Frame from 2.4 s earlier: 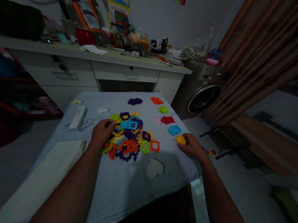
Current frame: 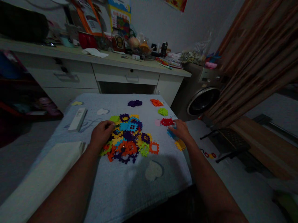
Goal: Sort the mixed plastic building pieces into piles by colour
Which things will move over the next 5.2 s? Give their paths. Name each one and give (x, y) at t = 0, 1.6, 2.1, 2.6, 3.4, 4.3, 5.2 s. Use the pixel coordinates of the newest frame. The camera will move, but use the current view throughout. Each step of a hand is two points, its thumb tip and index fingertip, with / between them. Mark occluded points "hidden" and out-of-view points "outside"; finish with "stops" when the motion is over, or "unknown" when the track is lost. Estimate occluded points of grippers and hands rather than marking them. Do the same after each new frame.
lime green piece: (163, 112) (158, 109) stops
right hand: (169, 128)/(172, 122) (157, 113)/(159, 107) (154, 105)/(156, 108) (155, 107)/(157, 105) (161, 114)/(164, 108) (170, 127)/(170, 120) (165, 134)/(165, 125)

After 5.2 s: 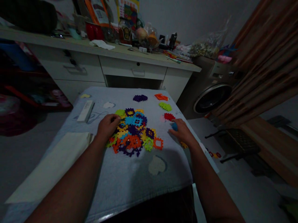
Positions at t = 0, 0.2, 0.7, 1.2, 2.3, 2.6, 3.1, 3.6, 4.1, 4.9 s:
purple square piece: (150, 133) (150, 133) (151, 128) (147, 106) (143, 99) stops
blue square frame piece: (138, 121) (138, 121) (138, 121) (138, 121) (138, 121) (138, 121) (146, 104) (176, 113) (179, 125) (176, 126)
right hand: (170, 131)/(170, 122) (152, 138)/(151, 130) (149, 136)/(150, 127) (145, 108)/(149, 107) (140, 112)/(140, 112) (139, 115)/(140, 113) (150, 104)/(150, 103) (180, 113)/(179, 112) (181, 125)/(181, 125) (171, 120)/(171, 116)

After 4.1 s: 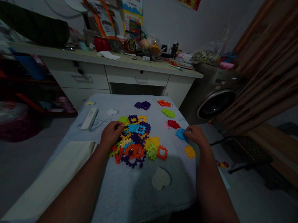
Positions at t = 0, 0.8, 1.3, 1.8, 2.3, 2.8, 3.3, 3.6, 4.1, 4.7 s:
right hand: (186, 133)/(186, 133) (175, 127)/(174, 123) (171, 127)/(172, 121) (179, 127)/(177, 122) (183, 129)/(179, 129) (171, 119)/(170, 121) (169, 116)/(168, 116) (153, 120)/(149, 119) (145, 121)/(143, 121) (151, 123)/(148, 121)

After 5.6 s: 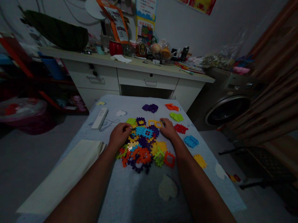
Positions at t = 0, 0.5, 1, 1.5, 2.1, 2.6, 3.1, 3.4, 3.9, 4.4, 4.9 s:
yellow frame piece with round hole: (158, 125) (162, 121) (163, 123) (163, 123) (164, 122) (182, 121) (191, 131) (195, 134) (192, 140) (201, 155) (201, 159)
right hand: (162, 128)/(159, 121) (165, 121)/(163, 125) (166, 120)/(164, 126) (162, 125)/(164, 121) (163, 126)/(164, 120) (181, 125)/(180, 116) (190, 135)/(190, 127) (193, 139)/(194, 130) (191, 144)/(191, 135) (199, 157)/(201, 150) (200, 154)/(202, 150)

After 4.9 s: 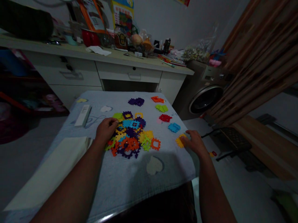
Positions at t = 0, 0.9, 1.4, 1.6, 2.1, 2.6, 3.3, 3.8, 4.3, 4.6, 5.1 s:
yellow square frame piece: (139, 115) (142, 116) (151, 121) (152, 122) (153, 120) (183, 129) (183, 135) (183, 140) stops
right hand: (182, 137)/(184, 133) (147, 119)/(142, 118) (155, 117)/(152, 117) (155, 119)/(154, 118) (154, 125)/(153, 117) (183, 133)/(183, 127) (172, 135)/(171, 128) (137, 118)/(133, 116) (140, 116)/(138, 117) (137, 115)/(134, 114) (135, 118)/(130, 115)

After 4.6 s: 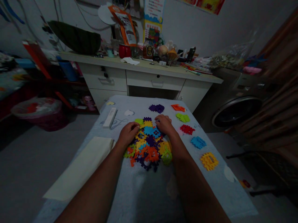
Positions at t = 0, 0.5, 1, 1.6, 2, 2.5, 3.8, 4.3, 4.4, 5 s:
small yellow piece: (148, 124) (150, 123) (164, 120) (162, 126) (166, 124) (200, 145) (212, 157) (212, 157) (212, 157) hidden
orange square frame piece: (176, 158) (176, 158) (176, 158) (176, 158) (176, 158) (176, 158) (182, 149) (179, 141) (178, 141) (181, 130)
right hand: (157, 123)/(155, 120) (155, 125)/(151, 121) (168, 122)/(165, 121) (164, 129)/(163, 127) (163, 128)/(164, 121) (196, 149)/(197, 143) (183, 150)/(182, 153) (178, 143)/(177, 135) (178, 145)/(178, 136) (178, 134)/(180, 130)

